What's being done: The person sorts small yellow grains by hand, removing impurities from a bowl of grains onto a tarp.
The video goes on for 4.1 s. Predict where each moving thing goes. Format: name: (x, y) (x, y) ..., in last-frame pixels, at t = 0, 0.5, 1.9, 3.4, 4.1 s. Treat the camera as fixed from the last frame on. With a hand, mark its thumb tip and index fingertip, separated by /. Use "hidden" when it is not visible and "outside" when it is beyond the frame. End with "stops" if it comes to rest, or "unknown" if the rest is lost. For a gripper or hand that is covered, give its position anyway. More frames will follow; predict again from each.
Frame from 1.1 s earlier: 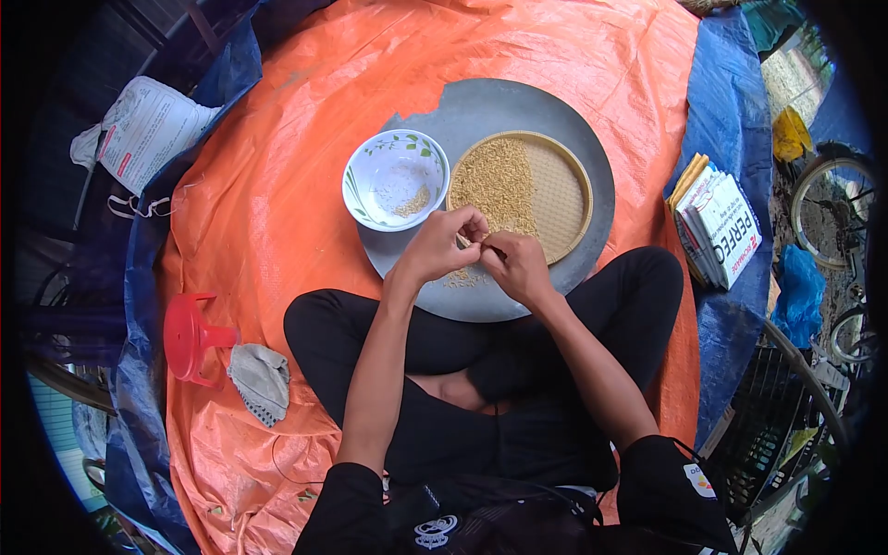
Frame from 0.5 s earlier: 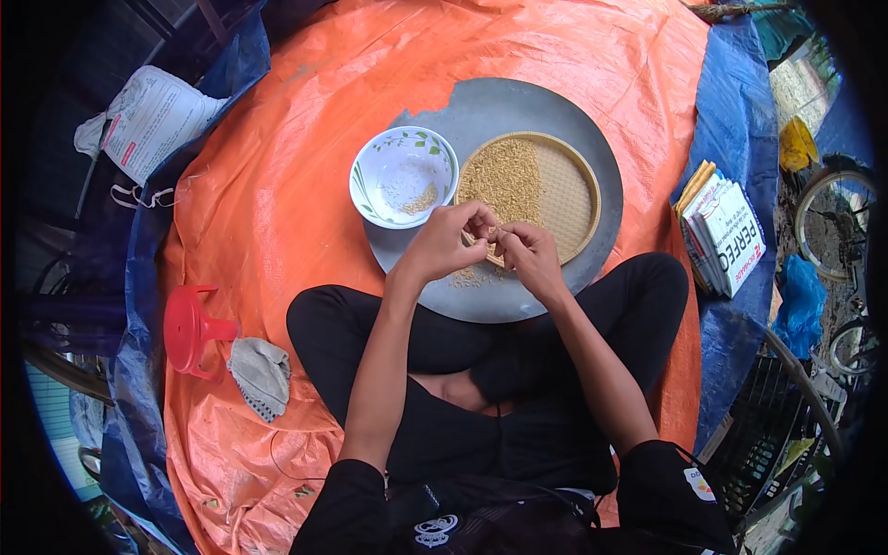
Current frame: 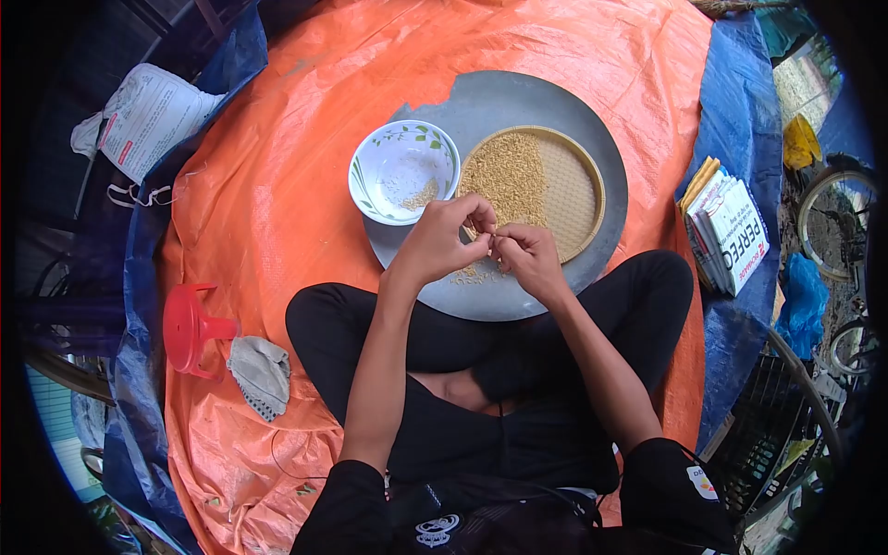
small yellow rice grain: (493, 237) (490, 234) (467, 268) (475, 261) (476, 264)
left hand: (489, 238)/(486, 225) (487, 237)/(487, 224) (465, 273)/(464, 255) (471, 263)/(461, 242) (474, 266)/(467, 244)
right hand: (497, 237)/(485, 244) (493, 239)/(485, 245) (472, 273)/(469, 288) (471, 271)/(485, 272) (471, 274)/(486, 275)

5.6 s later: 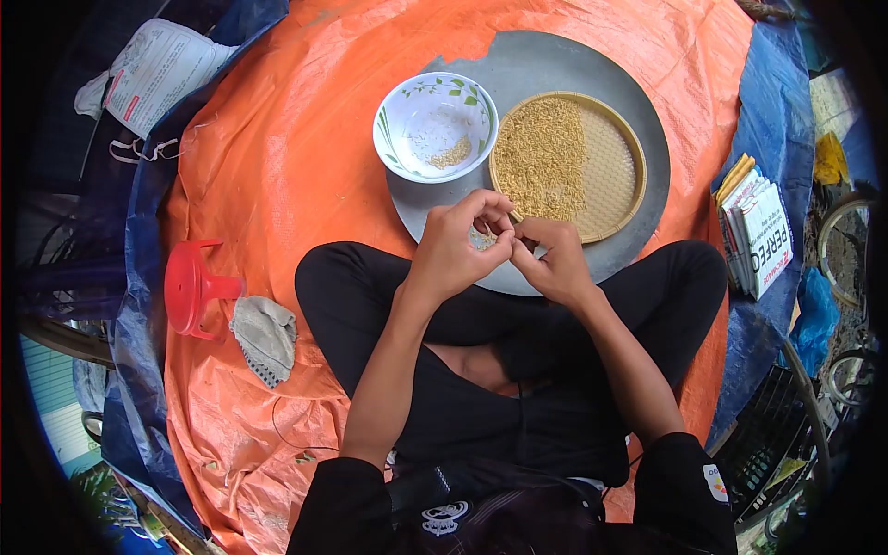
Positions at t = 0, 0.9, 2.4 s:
small yellow rice grain: (513, 233) (509, 232) (479, 209)
left hand: (510, 234)/(507, 207) (508, 233)/(503, 212) (474, 207)/(474, 182)
right hand: (509, 242)/(513, 242) (513, 241)/(514, 243) (507, 262)/(513, 267)

